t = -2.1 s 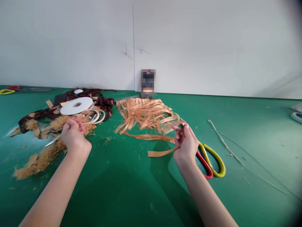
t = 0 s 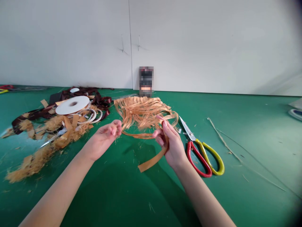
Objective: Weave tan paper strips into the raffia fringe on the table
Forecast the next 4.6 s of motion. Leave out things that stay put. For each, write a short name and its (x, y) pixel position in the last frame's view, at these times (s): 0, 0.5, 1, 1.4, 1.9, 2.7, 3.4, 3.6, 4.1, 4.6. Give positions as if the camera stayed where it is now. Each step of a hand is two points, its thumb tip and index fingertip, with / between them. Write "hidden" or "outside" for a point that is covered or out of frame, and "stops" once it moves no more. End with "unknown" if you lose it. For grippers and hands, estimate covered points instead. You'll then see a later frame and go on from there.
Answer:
tan ribbon strip with fraying end: (165, 146) (164, 146) (164, 146) (159, 154) (159, 154) (160, 154) (164, 146) stops
left hand: (116, 130)/(112, 137) (111, 127)/(101, 126) (126, 140)/(129, 144) (108, 122)/(99, 124) (126, 134)/(128, 142) (107, 119)/(99, 121) (126, 136)/(131, 136) (130, 140)/(137, 136) (113, 127)/(106, 128) (100, 122)/(88, 120)
right hand: (164, 121)/(156, 117) (162, 122)/(154, 117) (162, 121)/(155, 117) (155, 124)/(150, 132) (155, 123)/(150, 132) (150, 128)/(150, 136) (160, 124)/(159, 128) (160, 123)/(160, 128) (161, 123)/(162, 128) (164, 122)/(164, 127)

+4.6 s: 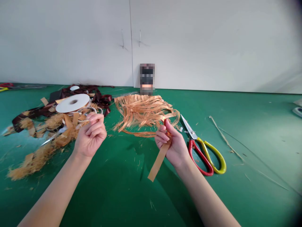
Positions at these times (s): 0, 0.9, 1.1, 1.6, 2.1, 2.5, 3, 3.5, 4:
left hand: (100, 120)/(88, 118) (114, 128)/(115, 127) (110, 124)/(112, 127) (104, 119)/(94, 118) unknown
right hand: (166, 120)/(166, 125) (173, 117)/(168, 113) (174, 117)/(171, 115) (173, 117)/(173, 116) (173, 117)/(172, 112) (174, 117)/(172, 114) (173, 117)/(171, 114) (170, 119)/(169, 115) (170, 118)/(168, 115)

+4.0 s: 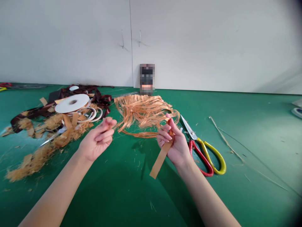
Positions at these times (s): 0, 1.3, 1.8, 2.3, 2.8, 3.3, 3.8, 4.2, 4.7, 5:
left hand: (112, 125)/(108, 123) (119, 129)/(128, 127) (114, 129)/(109, 133) (109, 124)/(99, 122) (128, 142)/(136, 135) (112, 124)/(104, 127) (119, 127)/(125, 124) (120, 132)/(116, 135) (116, 129)/(110, 128) (127, 140)/(133, 143)
right hand: (170, 119)/(169, 116) (167, 120)/(164, 114) (165, 121)/(163, 117) (166, 121)/(164, 117) (167, 120)/(165, 117) (164, 122)/(161, 118) (162, 122)/(157, 117) (163, 122)/(158, 117) (163, 121)/(159, 117) (164, 121)/(161, 116)

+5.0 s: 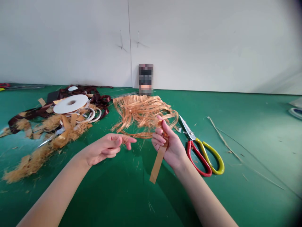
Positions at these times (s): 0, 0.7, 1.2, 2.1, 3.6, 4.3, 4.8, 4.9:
tan ribbon strip with fraying end: (163, 148) (163, 148) (168, 147) (172, 154) (149, 137) (145, 142) (145, 139) (147, 138)
left hand: (125, 141)/(132, 144) (104, 127)/(93, 123) (101, 118)/(103, 123) (122, 153)/(118, 153) (130, 167)/(141, 146) (130, 148)/(136, 150) (135, 149)/(135, 147) (137, 151)/(138, 143)
right hand: (163, 121)/(159, 117) (163, 121)/(158, 117) (166, 121)/(162, 120) (163, 120)/(162, 130) (136, 142)/(141, 134) (133, 155)/(136, 134) (131, 145)/(140, 129) (135, 142)/(143, 128)

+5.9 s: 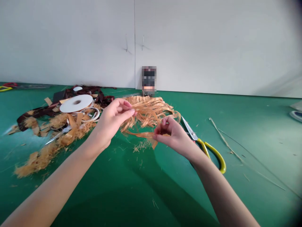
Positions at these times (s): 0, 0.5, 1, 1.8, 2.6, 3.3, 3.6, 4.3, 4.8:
tan ribbon strip with fraying end: (145, 123) (146, 113) (146, 109) (139, 104) (136, 101) (139, 103) (136, 104) (139, 108) (140, 111)
left hand: (137, 110)/(132, 108) (135, 108)/(136, 103) (133, 100)/(137, 101) (133, 101)/(137, 96) (139, 110)/(136, 94) (141, 120)/(139, 97) (142, 122)/(140, 98) (142, 112)/(142, 106) (147, 117)/(144, 104)
right hand: (154, 136)/(165, 126) (170, 123)/(178, 121) (169, 119)/(164, 121) (133, 151)/(131, 134) (154, 138)/(152, 144) (192, 94)/(195, 104) (161, 113)/(161, 104) (166, 107)/(164, 115) (169, 104)/(168, 118)

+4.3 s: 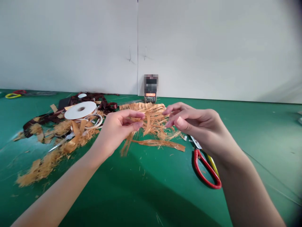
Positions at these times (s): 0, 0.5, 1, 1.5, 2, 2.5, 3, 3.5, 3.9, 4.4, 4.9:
tan ribbon strip with fraying end: (143, 118) (144, 121) (142, 119) (125, 112) (125, 109) (125, 109) (130, 116) (133, 119) (131, 119) (142, 131) (139, 125)
left hand: (146, 122)/(145, 116) (151, 128)/(147, 114) (141, 116)/(138, 113) (125, 102)/(122, 101) (128, 110)/(126, 105) (125, 107)/(124, 102) (128, 113)/(129, 113) (132, 116)/(132, 118) (130, 116)/(130, 119) (135, 127)/(139, 135) (136, 121)/(139, 127)
right hand: (171, 121)/(168, 129) (174, 118)/(174, 133) (162, 132)/(164, 147) (176, 114)/(177, 123) (202, 95)/(197, 107) (180, 107)/(176, 128) (205, 87)/(197, 106) (170, 114)/(171, 129) (203, 94)/(195, 113) (169, 117)/(166, 112) (196, 93)/(169, 115)

